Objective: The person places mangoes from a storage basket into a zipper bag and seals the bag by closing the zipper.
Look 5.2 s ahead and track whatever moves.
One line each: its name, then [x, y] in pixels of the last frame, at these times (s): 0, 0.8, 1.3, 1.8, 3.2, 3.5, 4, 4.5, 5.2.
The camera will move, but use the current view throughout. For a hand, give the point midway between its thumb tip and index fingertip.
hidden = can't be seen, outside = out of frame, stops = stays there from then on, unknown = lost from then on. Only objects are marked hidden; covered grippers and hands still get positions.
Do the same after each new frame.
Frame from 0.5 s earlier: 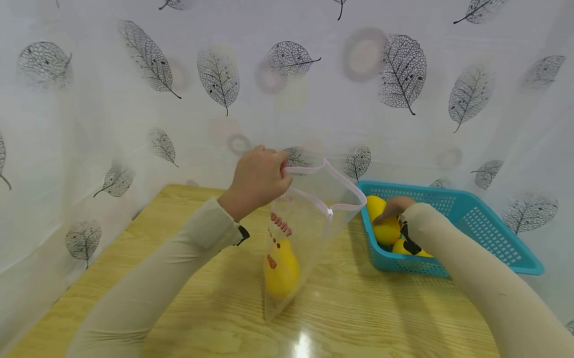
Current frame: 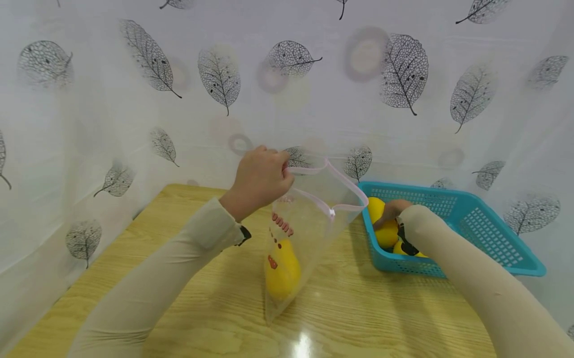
large yellow mango: [384, 220] [386, 218] [390, 214] [394, 205] [402, 177] [400, 166] [393, 160] [379, 162] [354, 184]

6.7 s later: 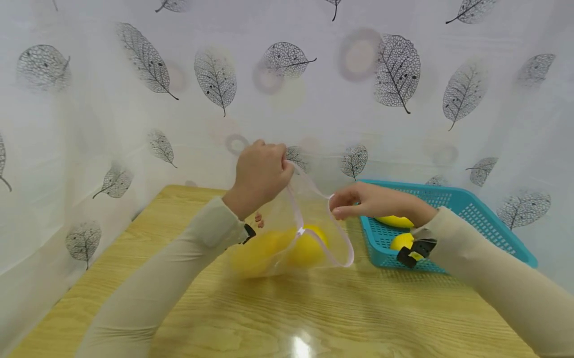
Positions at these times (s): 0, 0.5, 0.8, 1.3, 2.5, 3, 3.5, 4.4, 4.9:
clear zipper bag with pink seal: [291, 227] [290, 211] [307, 208] [306, 214] stops
yellow mango: [254, 257] [257, 250] [289, 258] [294, 274] [298, 269] stops
large yellow mango: [303, 248] [302, 227] [312, 214] [297, 242] [293, 232] stops
left hand: [279, 167] [270, 163] [269, 162] [270, 172] stops
right hand: [332, 215] [336, 214] [336, 179] [332, 179] [384, 205] [403, 233] [417, 241] [409, 240] [403, 241]

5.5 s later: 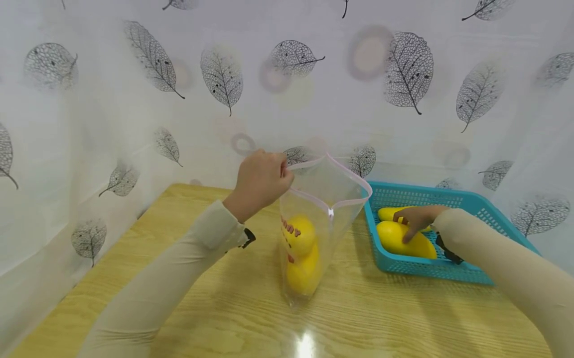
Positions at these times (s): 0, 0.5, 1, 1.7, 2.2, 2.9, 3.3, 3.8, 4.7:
plump yellow mango: [406, 242] [406, 241] [406, 242] [407, 242] [407, 242] [408, 241] [408, 239] [407, 233] [414, 216]
right hand: [398, 233] [396, 236] [399, 241] [398, 241] [399, 243] [400, 241] [400, 238] [402, 232] [411, 215]

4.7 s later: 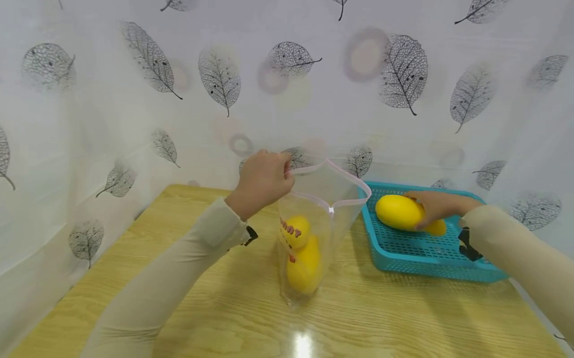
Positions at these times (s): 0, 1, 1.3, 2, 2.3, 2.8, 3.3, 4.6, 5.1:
plump yellow mango: [410, 215] [411, 169] [397, 158] [362, 149] [348, 153] [337, 163] [331, 176] [313, 217] [313, 217]
right hand: [407, 214] [411, 171] [397, 160] [366, 150] [352, 155] [341, 163] [334, 175] [329, 188] [317, 190]

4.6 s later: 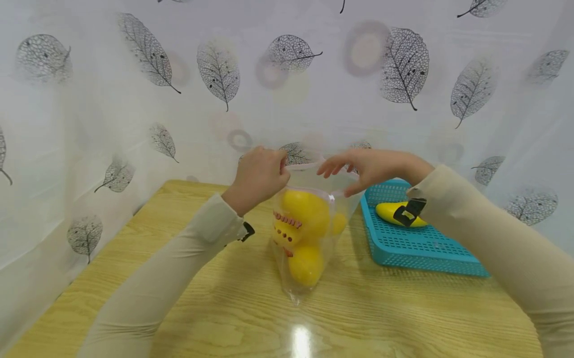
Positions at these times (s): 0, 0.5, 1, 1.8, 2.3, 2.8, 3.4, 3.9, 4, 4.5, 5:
clear zipper bag with pink seal: [311, 224] [314, 224] [314, 223] [309, 217] [301, 215] stops
plump yellow mango: [312, 213] [312, 213] [314, 213] [307, 231] [300, 232] [307, 235] stops
left hand: [280, 173] [283, 172] [282, 172] [272, 166] [268, 174] stops
right hand: [329, 184] [317, 186] [303, 195] [352, 194] [338, 193] [343, 186] [367, 169] [393, 183] [395, 185] [406, 198] [407, 206]

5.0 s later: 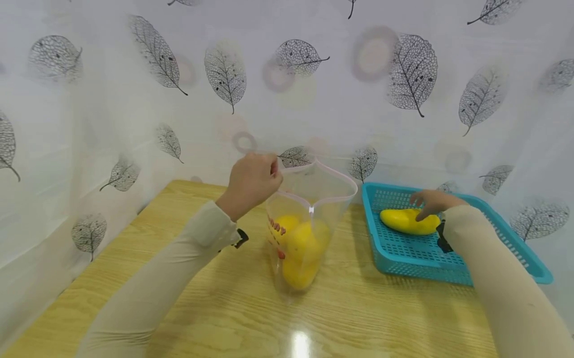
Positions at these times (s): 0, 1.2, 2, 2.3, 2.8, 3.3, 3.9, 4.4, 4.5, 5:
slender yellow mango: [411, 221] [410, 226] [412, 228] [412, 229] [412, 228] [415, 223] [421, 213] [418, 195] [417, 189] [396, 174]
left hand: [273, 176] [276, 177] [282, 178] [284, 180] [285, 179] [282, 178] [285, 178] stops
right hand: [412, 213] [410, 223] [409, 227] [408, 227] [410, 228] [414, 223] [418, 214] [417, 198] [416, 193] [396, 176]

